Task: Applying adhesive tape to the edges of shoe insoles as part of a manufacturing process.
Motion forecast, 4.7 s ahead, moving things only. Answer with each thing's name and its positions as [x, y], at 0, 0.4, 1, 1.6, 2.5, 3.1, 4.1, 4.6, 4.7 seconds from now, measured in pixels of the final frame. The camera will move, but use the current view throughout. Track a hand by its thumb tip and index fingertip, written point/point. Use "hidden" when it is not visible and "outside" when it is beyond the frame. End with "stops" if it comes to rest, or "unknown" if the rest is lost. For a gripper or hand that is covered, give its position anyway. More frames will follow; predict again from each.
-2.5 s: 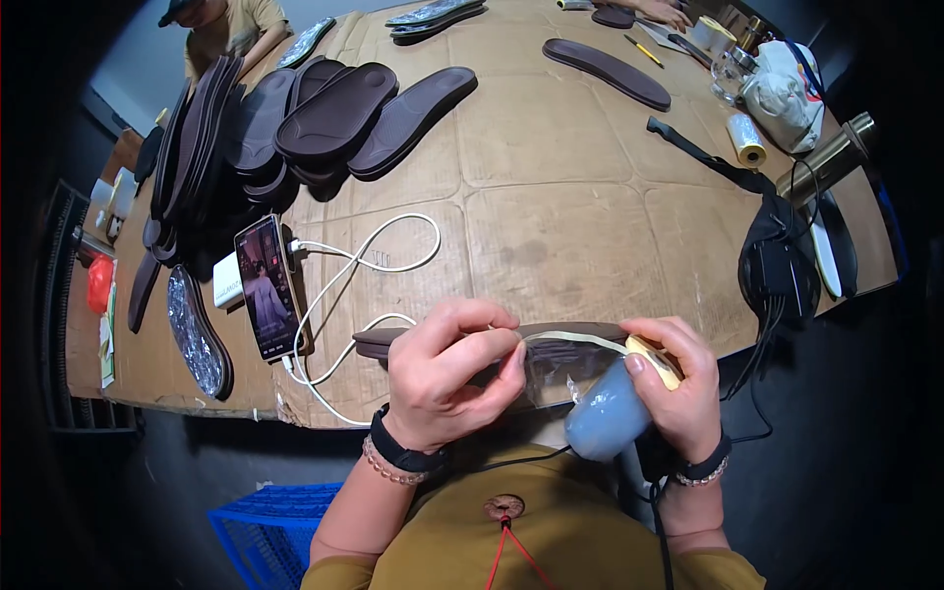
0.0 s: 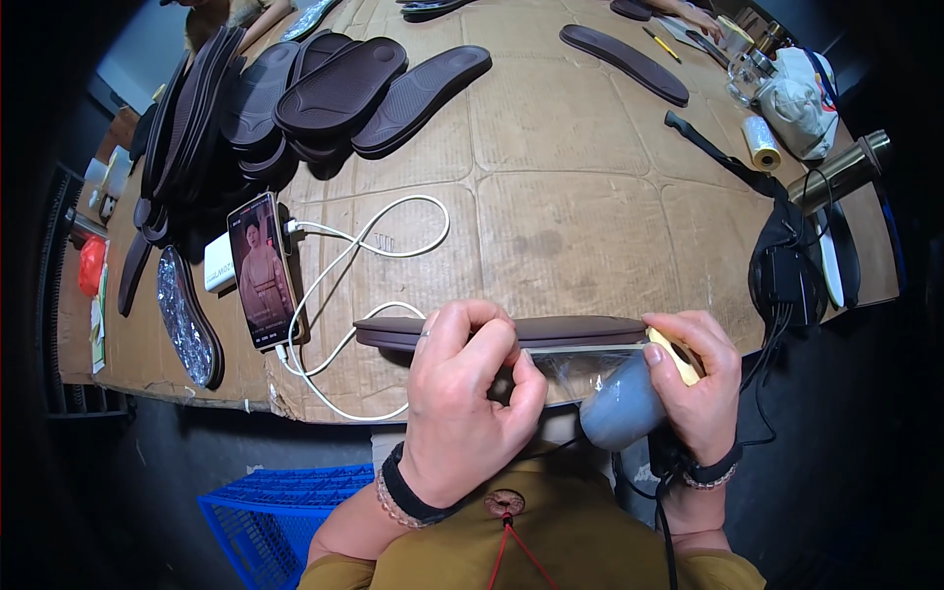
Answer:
roll of yellow masking tape with clear film: hidden hidden [640, 390] [641, 391] [645, 396] [644, 416] [651, 407] stops
left hand: [510, 360]/[500, 365] [516, 361]/[507, 360] [503, 362]/[494, 361] [506, 383]/[530, 351] [503, 387]/[532, 357] [500, 384]/[534, 360] [499, 387]/[531, 360] [500, 386]/[535, 360] [498, 384]/[539, 360]

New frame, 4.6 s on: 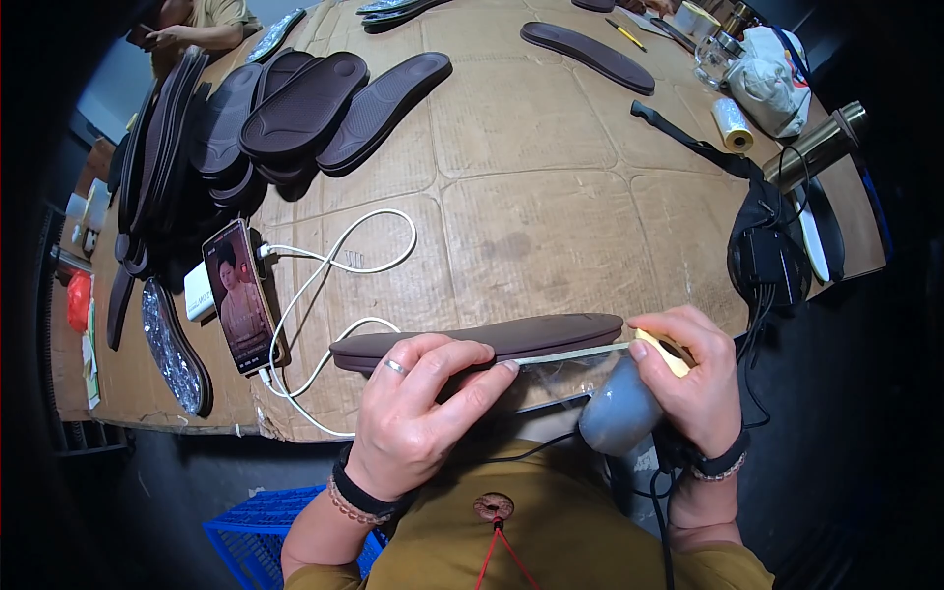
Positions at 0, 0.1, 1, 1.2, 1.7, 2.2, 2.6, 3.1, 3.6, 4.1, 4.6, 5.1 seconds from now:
dark brown shoe insole: [479, 341] [480, 340] [481, 340] [482, 339] [484, 340] [489, 341] [491, 342] [490, 342] [502, 343] [500, 345] [501, 356] [493, 359]
roll of yellow masking tape with clear film: [630, 395] [632, 396] [628, 389] [626, 387] [623, 388] [621, 389] [617, 390] [612, 391] [610, 392] [612, 384] [651, 392] [648, 381]
left hand: [478, 394]/[508, 365] [475, 391]/[512, 365] [483, 386]/[531, 366] [480, 383]/[534, 363] [477, 379]/[542, 357] [471, 383]/[538, 360] [472, 383]/[538, 362] [473, 382]/[540, 360] [501, 375]/[566, 345] [523, 366]/[588, 340] [482, 396]/[552, 381] [486, 406]/[548, 393]
right hand: [634, 349]/[639, 325] [636, 351]/[642, 325] [635, 341]/[641, 318] [631, 339]/[639, 318] [626, 340]/[634, 319] [621, 343]/[632, 322] [618, 343]/[629, 322] [613, 340]/[621, 315] [614, 335]/[619, 315] [616, 335]/[619, 311] [617, 409]/[645, 325] [618, 371]/[655, 312]

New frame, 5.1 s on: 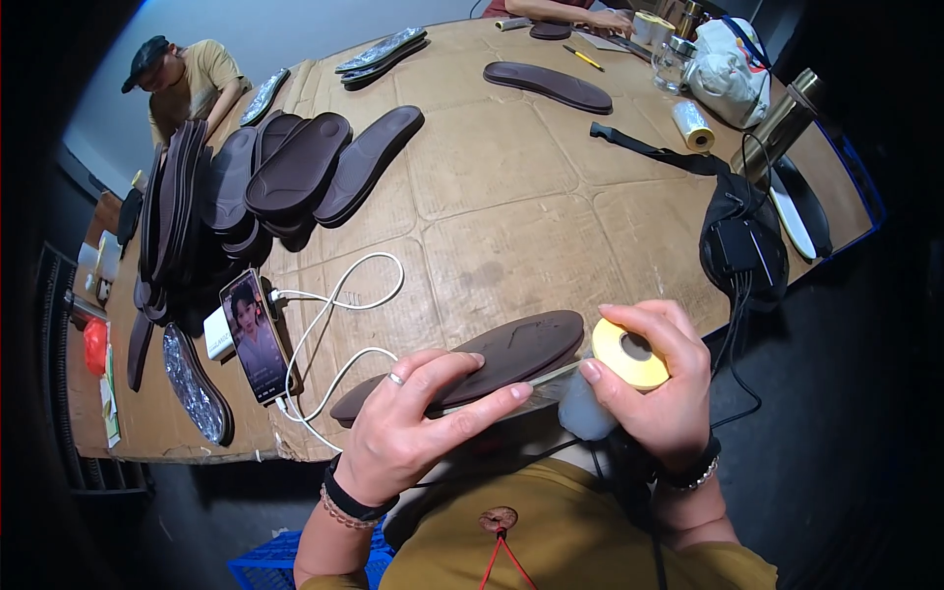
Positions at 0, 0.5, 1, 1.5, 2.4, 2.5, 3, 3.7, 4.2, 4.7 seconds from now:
dark brown shoe insole: [469, 369] [468, 368] [475, 356] [477, 361] [490, 358] [487, 353] [477, 355] [491, 381] [496, 369] [501, 371]
roll of yellow masking tape with clear film: [612, 375] [604, 374] [618, 363] [627, 365] [633, 376] [629, 375] [616, 371] [614, 391] [654, 369] [642, 357]
left hand: [470, 412]/[517, 393] [473, 417]/[516, 399] [469, 400]/[508, 391] [474, 407]/[515, 395] [481, 399]/[515, 394] [476, 396]/[501, 391] [447, 429]/[466, 390] [523, 451]/[549, 308] [530, 447]/[549, 291] [535, 452]/[555, 296]
right hand: [583, 369]/[610, 312] [577, 361]/[600, 311] [595, 368]/[604, 288] [594, 359]/[620, 305] [612, 352]/[610, 294] [607, 349]/[606, 294] [597, 341]/[597, 295] [573, 422]/[584, 313] [588, 385]/[658, 288] [586, 370]/[636, 289]

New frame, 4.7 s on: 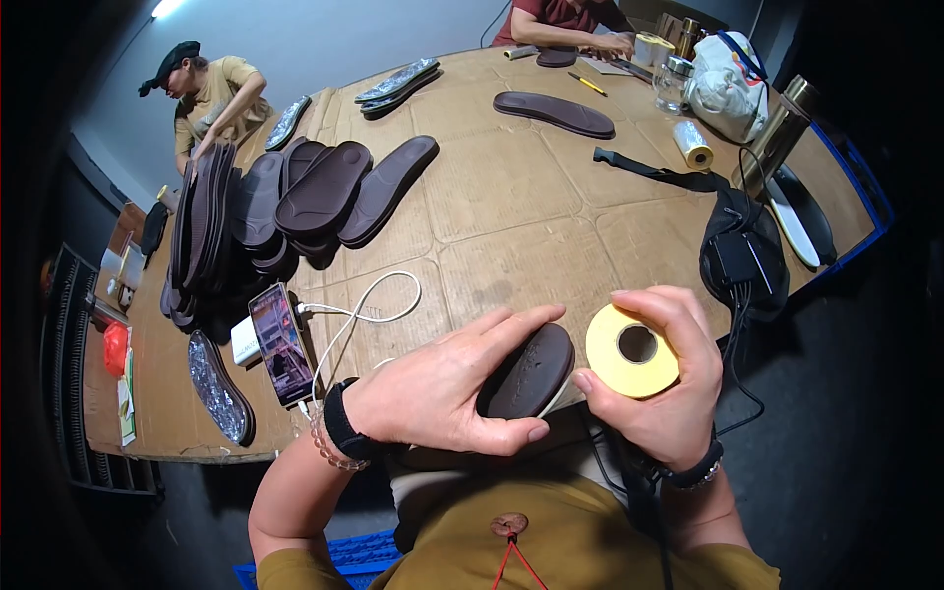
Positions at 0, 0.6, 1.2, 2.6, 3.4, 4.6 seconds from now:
dark brown shoe insole: [504, 372] [503, 391] [472, 408] [510, 400] [498, 407] [478, 413]
roll of yellow masking tape with clear film: [630, 357] [647, 395] [632, 405] [657, 404] [631, 399] [575, 444]
left hand: [534, 444]/[554, 307] [541, 473]/[577, 314] [535, 487]/[539, 368] [555, 502]/[583, 392] [552, 505]/[541, 412] [533, 527]/[497, 422]
right hand: [581, 371]/[621, 296] [579, 420]/[648, 318] [573, 459]/[645, 310] [589, 442]/[671, 322] [572, 444]/[657, 326] [532, 485]/[574, 393]

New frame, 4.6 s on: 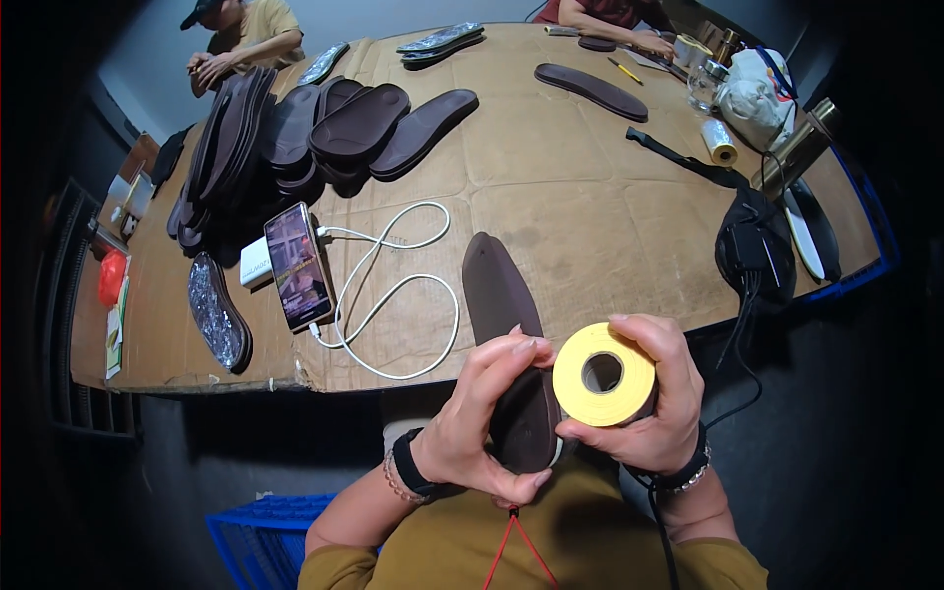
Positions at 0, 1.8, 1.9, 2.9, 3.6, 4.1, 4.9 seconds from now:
dark brown shoe insole: [509, 339] [503, 284] [504, 282] [505, 286] [506, 282] [507, 280] [512, 275]
roll of yellow masking tape with clear film: [606, 378] [557, 334] [558, 331] [568, 319] [561, 323] [572, 304] [560, 307]
left hand: [545, 474]/[535, 342] [495, 401]/[518, 300] [495, 400]/[518, 298] [508, 403]/[528, 300] [514, 381]/[526, 301] [514, 382]/[525, 297] [515, 357]/[505, 287]
right hand: [553, 424]/[614, 320] [529, 386]/[541, 277] [530, 382]/[546, 274] [540, 348]/[568, 263] [536, 369]/[555, 261] [550, 335]/[572, 245] [536, 355]/[560, 252]

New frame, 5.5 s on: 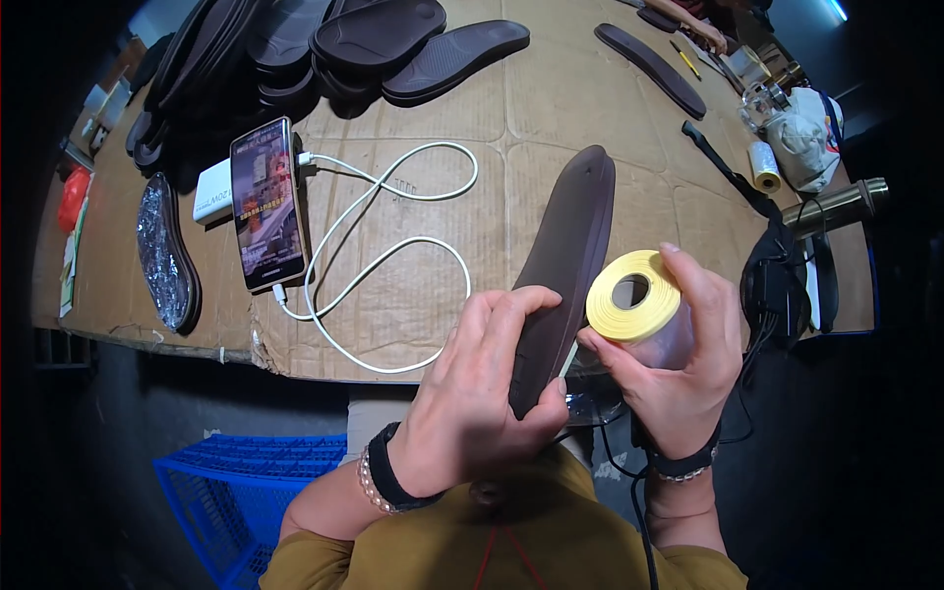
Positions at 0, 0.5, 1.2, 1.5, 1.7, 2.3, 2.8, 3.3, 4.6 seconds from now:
roll of yellow masking tape with clear film: [640, 308] [633, 307] [650, 276] [640, 277] [638, 277] [633, 275] [647, 258] [637, 258] [635, 256]
left hand: [548, 386]/[545, 296] [549, 379]/[543, 289] [553, 352]/[529, 286] [554, 356]/[528, 289] [552, 355]/[529, 290] [571, 311]/[520, 280] [563, 317]/[519, 283] [568, 323]/[521, 289] [549, 356]/[573, 311]
right hand: [598, 332]/[664, 246] [591, 332]/[658, 244] [605, 316]/[668, 211] [596, 308]/[655, 215] [596, 306]/[652, 218] [597, 304]/[641, 209] [609, 292]/[649, 200] [604, 293]/[641, 202] [598, 286]/[637, 197]

